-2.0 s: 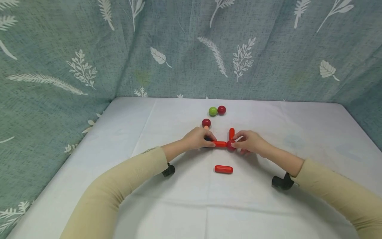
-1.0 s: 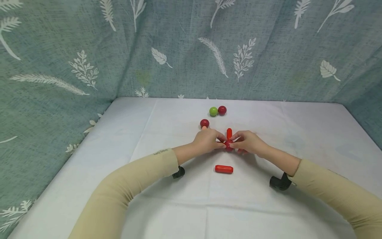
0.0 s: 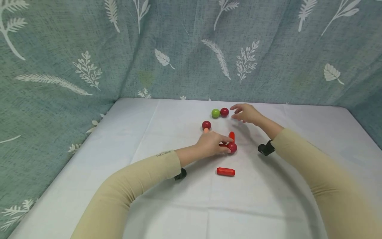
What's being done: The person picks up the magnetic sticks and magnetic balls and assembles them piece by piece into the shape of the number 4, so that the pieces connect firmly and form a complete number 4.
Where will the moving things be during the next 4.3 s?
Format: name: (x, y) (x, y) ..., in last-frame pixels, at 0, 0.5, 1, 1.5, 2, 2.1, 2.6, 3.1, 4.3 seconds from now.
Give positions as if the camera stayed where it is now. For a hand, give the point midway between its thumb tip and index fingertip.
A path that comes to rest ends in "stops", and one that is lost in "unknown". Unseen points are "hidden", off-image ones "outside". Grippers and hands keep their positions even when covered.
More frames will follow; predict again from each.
red magnetic ball: (224, 112) (224, 112) (228, 117) (235, 124) (235, 126) (235, 126) (233, 128) stops
left hand: (224, 147) (225, 149) (224, 149) (225, 149) (225, 148) (225, 148) (224, 149) (224, 148) (212, 147)
right hand: (224, 114) (216, 111) (220, 115) (228, 121) (227, 125) (227, 125) (225, 126) (224, 126) (224, 154)

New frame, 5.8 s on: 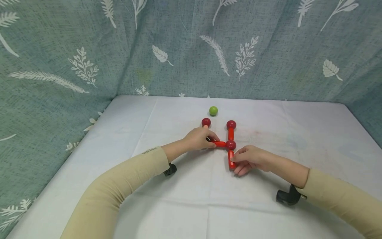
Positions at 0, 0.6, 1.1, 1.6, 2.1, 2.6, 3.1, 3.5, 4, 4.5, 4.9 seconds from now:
right hand: (224, 161) (224, 161) (224, 159) (224, 159) (232, 142) (224, 113) (209, 104) (205, 107) (204, 112) (205, 111) (209, 108)

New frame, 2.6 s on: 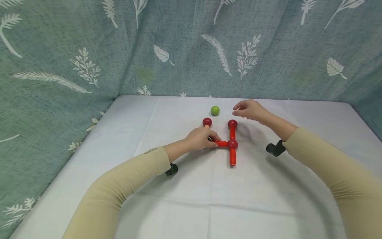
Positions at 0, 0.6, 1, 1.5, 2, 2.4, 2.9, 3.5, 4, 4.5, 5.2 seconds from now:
green magnetic ball: (215, 110) (215, 110) (215, 110) (215, 111) (215, 111) (219, 107) (230, 116) (244, 145) (243, 168) (240, 173) (235, 172)
left hand: (211, 144) (211, 145) (211, 145) (211, 145) (211, 145) (211, 145) (211, 144) (217, 143) (224, 146) stops
right hand: (226, 113) (211, 103) (206, 106) (206, 112) (206, 110) (210, 107) (222, 116) (235, 145) (233, 167) (230, 173) (227, 172)

